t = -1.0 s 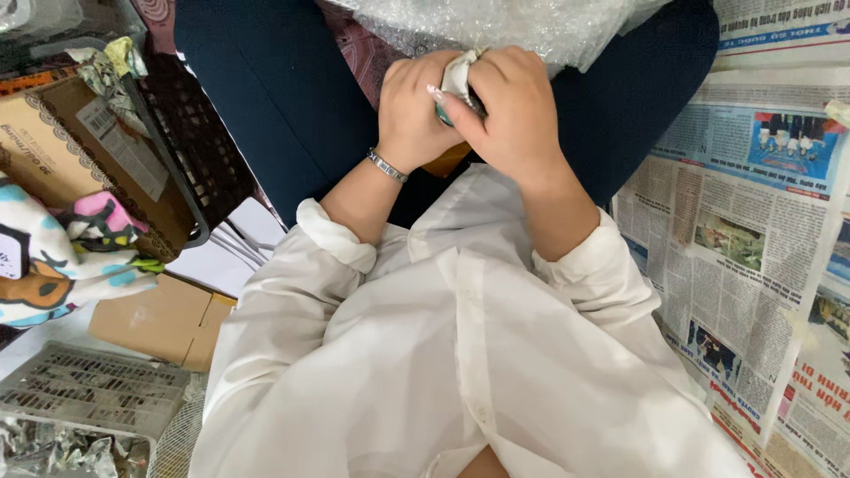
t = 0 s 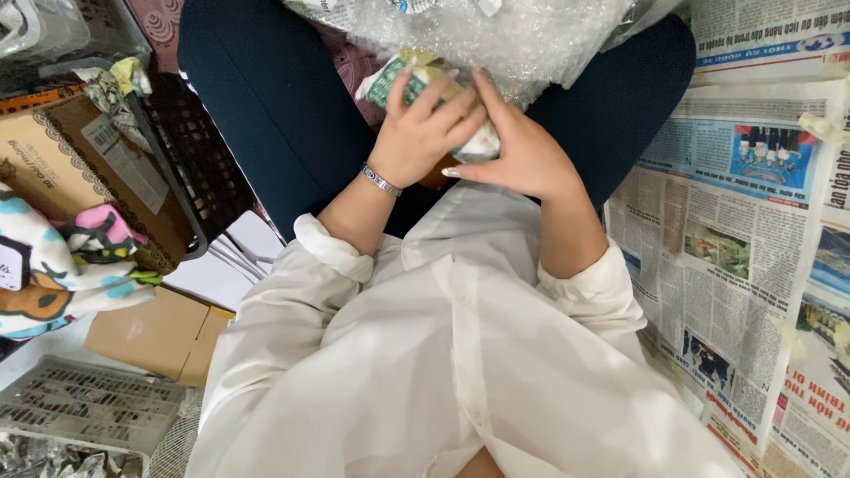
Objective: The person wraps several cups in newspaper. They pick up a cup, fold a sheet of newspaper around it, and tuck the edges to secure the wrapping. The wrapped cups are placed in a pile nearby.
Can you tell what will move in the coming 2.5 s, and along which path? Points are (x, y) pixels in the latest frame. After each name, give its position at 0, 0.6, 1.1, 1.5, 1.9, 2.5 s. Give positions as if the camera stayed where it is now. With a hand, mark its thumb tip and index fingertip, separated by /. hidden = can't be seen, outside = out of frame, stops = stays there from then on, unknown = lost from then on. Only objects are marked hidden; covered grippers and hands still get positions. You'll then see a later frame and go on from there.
cup wrapped in green-printed newspaper: (432, 104) (488, 79) (611, 144) (640, 154) (616, 162) (622, 140)
left hand: (465, 123)/(482, 104) (452, 117)/(423, 47) (592, 155)/(609, 131) (609, 162)/(623, 147) (617, 160)/(657, 100) (554, 141)/(578, 89)
right hand: (455, 175)/(475, 68) (464, 141)/(505, 76) (558, 145)/(599, 111) (614, 208)/(709, 129) (553, 198)/(600, 147) (594, 139)/(625, 127)

